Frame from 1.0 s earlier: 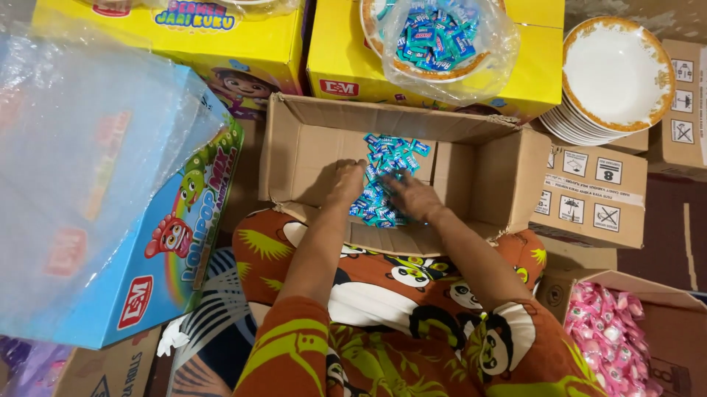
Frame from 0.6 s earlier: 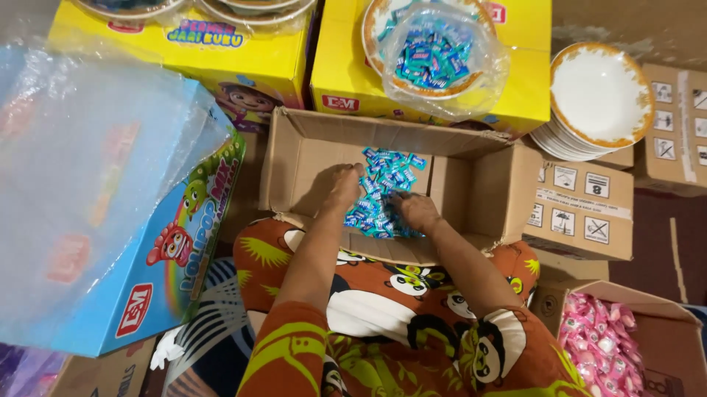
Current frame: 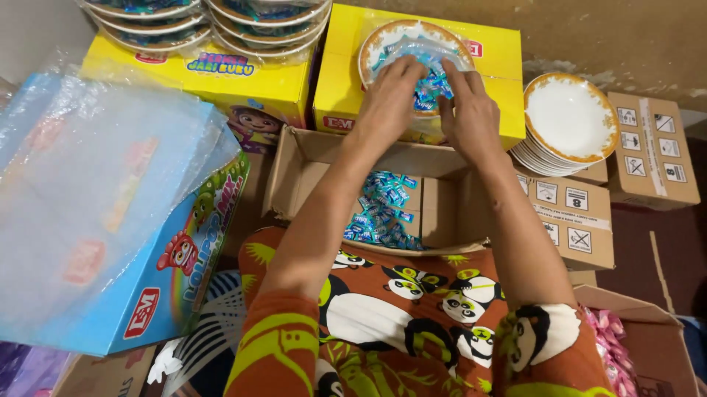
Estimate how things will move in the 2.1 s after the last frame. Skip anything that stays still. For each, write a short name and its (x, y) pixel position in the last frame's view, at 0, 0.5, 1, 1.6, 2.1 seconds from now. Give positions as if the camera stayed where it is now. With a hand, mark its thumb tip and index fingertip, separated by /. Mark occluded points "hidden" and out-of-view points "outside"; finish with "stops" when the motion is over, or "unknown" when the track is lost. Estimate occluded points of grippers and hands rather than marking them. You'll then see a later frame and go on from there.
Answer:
handful of blue wrapped candies: hidden (378, 228) (376, 235) (390, 201) (418, 95)
left hand: (402, 101)/(423, 74) (354, 223)/(356, 210) (347, 244)/(347, 241) (368, 198)/(376, 195) (387, 121)/(402, 107)
right hand: (445, 101)/(445, 62) (399, 235)/(396, 227) (405, 251)/(398, 245) (414, 206)/(406, 200) (451, 126)/(448, 117)

